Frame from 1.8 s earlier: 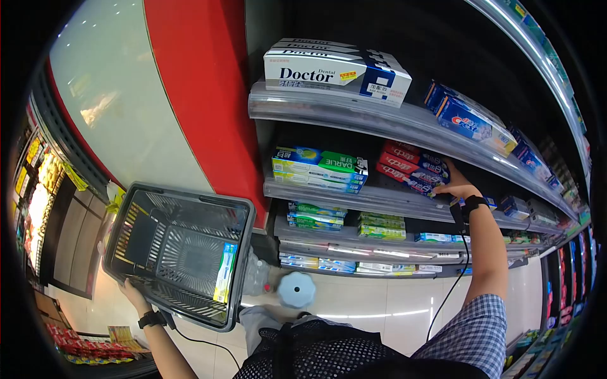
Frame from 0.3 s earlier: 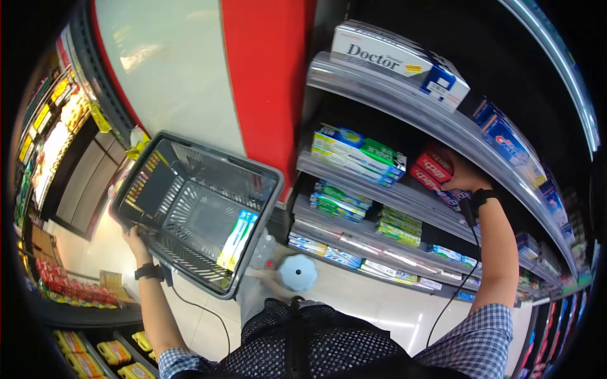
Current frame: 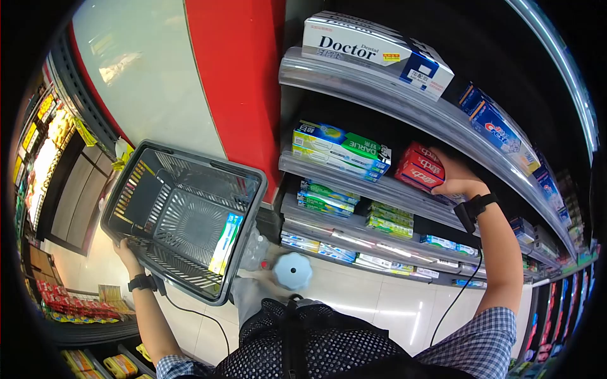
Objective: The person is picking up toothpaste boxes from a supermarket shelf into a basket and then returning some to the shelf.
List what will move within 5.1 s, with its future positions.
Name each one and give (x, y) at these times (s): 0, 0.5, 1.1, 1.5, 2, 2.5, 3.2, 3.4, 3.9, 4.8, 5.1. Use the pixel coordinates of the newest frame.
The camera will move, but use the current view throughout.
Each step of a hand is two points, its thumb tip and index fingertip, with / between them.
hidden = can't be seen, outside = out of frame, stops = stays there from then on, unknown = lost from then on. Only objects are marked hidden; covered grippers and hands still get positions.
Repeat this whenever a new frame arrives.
stack of red and blue toothpaste boxes: (429, 171) (428, 168) (424, 171) (421, 170) (440, 166) (437, 176) (435, 177) (434, 176) (428, 177) stops
gray plastic shopping basket: (185, 222) (185, 222) (187, 221) (186, 221) (182, 219) (182, 219) (183, 217) (182, 217) (184, 219) (143, 219) (132, 215)
left hand: (124, 236)/(118, 230) (124, 236)/(119, 231) (124, 236)/(118, 230) (124, 236)/(118, 228) (125, 237)/(120, 229) (125, 236)/(120, 228) (127, 237)/(122, 227) (128, 237)/(122, 229) (129, 236)/(123, 230) (131, 242)/(133, 241) (112, 229)/(111, 228)
right hand: (434, 191)/(430, 144) (430, 182)/(426, 143) (433, 186)/(431, 149) (414, 169)/(416, 127) (404, 168)/(401, 154) (407, 189)/(401, 164) (478, 170)/(463, 173) (476, 170)/(462, 171) (477, 172)/(466, 174) (194, 205)/(191, 192) (206, 217)/(224, 207)

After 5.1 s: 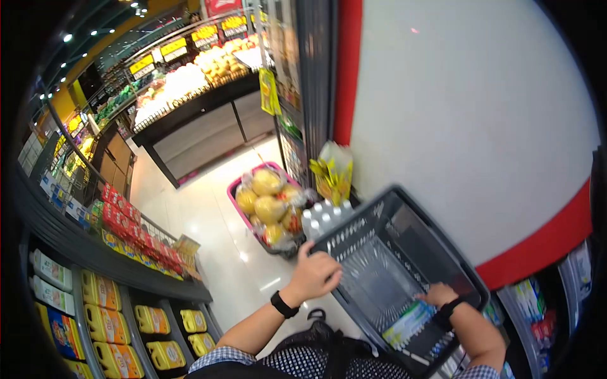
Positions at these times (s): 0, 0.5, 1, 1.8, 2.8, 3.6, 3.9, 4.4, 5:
gray plastic shopping basket: (394, 282) (400, 264) (396, 278) (394, 277) (392, 277) (393, 278) (396, 277) (398, 285) (416, 284)
pair of Darlie toothpaste boxes: (410, 324) (412, 309) (387, 268) (382, 291) (413, 307) (380, 292) (382, 295) (408, 288) outside
left hand: (339, 272)/(338, 270) (339, 268)/(338, 266) (340, 264)/(339, 263) (340, 261)/(342, 259) (340, 261)/(341, 258) (339, 260)/(340, 257) (338, 260)/(342, 257) (339, 259)/(339, 257) (370, 297)/(368, 277)
right hand: (417, 295)/(431, 291) (408, 296)/(433, 293) (391, 268)/(407, 244) (393, 312)/(399, 282) (418, 307)/(424, 294) (368, 298)/(380, 266) (376, 309)/(386, 277) (420, 324)/(443, 267) outside

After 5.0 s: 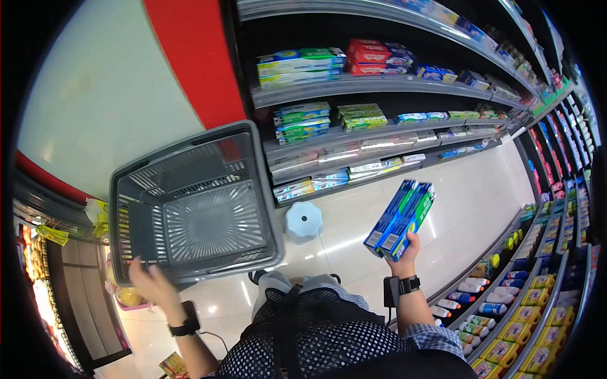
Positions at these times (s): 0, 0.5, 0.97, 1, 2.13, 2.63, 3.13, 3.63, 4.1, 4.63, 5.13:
pair of Darlie toothpaste boxes: (400, 220) hidden hidden hidden (402, 158) (434, 113) (469, 110) (456, 109) (451, 95) (442, 94) (453, 83)
left hand: (152, 264)/(137, 257) (302, 263)/(301, 258) (307, 262)/(302, 263) (313, 255)/(309, 256) (399, 165)/(392, 151) (435, 122)/(426, 105) (471, 122)/(463, 101) (459, 121)/(448, 99) (453, 108)/(445, 82) (442, 106)/(434, 79) (451, 93)/(444, 68)
right hand: (408, 230)/(397, 215) (391, 315)/(397, 305) (426, 247)/(432, 235) (426, 241)/(433, 229) (418, 169)/(425, 161) (424, 241)/(424, 244) (461, 211)/(461, 210) (467, 82)/(466, 74) (450, 76)/(446, 66) (457, 76)/(453, 66) (451, 78)/(448, 64)

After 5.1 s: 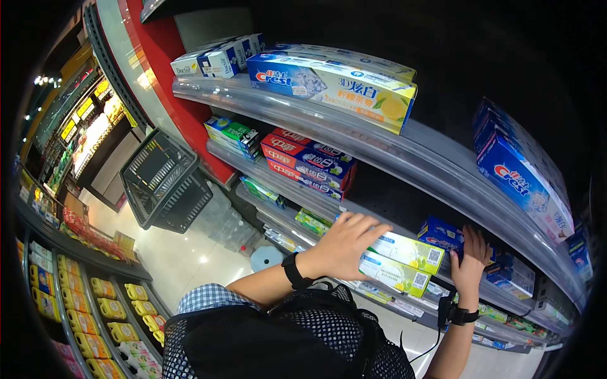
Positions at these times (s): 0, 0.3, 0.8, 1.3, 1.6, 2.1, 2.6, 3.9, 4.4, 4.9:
pair of Darlie toothpaste boxes: (389, 256) (382, 269) (323, 296) (232, 244) (213, 219) (212, 210) (213, 199) (178, 202) (222, 125) (244, 129)
left hand: (372, 267)/(387, 221) (367, 280)/(384, 237) (317, 308)/(317, 275) (232, 257)/(226, 223) (207, 238)/(204, 198) (198, 212)/(220, 204) (205, 208)/(221, 192) (179, 225)/(166, 197) (212, 142)/(223, 104) (225, 141)/(248, 115)
right hand: (456, 251)/(467, 225) (457, 249)/(467, 228) (457, 247)/(467, 228) (344, 237)/(353, 215) (221, 253)/(247, 198) (210, 229)/(230, 202) (221, 220)/(230, 190) (218, 157)/(216, 149) (319, 311)/(324, 312) (319, 322)/(320, 322)

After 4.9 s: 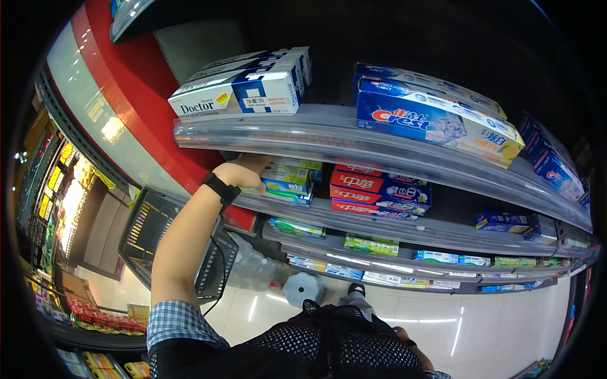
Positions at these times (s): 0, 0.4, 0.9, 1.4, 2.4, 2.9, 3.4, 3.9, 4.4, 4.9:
left hand: (261, 190)/(278, 152) (292, 199)/(294, 158) (311, 201)/(310, 156) (310, 196)/(307, 157) (311, 188)/(303, 154) (310, 185)/(302, 159) (298, 195)/(295, 157) (266, 192)/(283, 147) (277, 167)/(279, 140) (289, 162)/(291, 143)
right hand: (389, 330)/(388, 329) (383, 312)/(384, 309) (380, 320)/(380, 319) (378, 319)/(377, 317) (388, 329)/(387, 328) (388, 321)/(388, 321) (383, 314)/(383, 314) (382, 316)/(382, 316) (385, 317)/(385, 316) (392, 324)/(391, 323)

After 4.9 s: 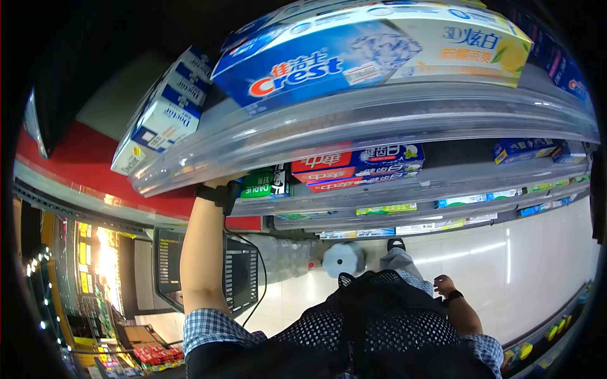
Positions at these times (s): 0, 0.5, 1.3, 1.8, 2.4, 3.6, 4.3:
stack of red and blue toothpaste boxes: (358, 166) (358, 166) (396, 143) (411, 145) (360, 177) stops
green and blue Darlie toothpaste box: (249, 187) (249, 187) (249, 187) (249, 187) (250, 186) (266, 207) (244, 201)
left hand: (256, 157)/(251, 137) (223, 286)/(202, 275) (234, 303)/(221, 298) (230, 302)/(221, 300) stops
right hand: (433, 279)/(432, 278) (408, 215)/(404, 188) (438, 167)/(435, 103) (450, 146)/(449, 94) (272, 196)/(266, 169) (266, 202)/(239, 202) (269, 209)/(243, 200)

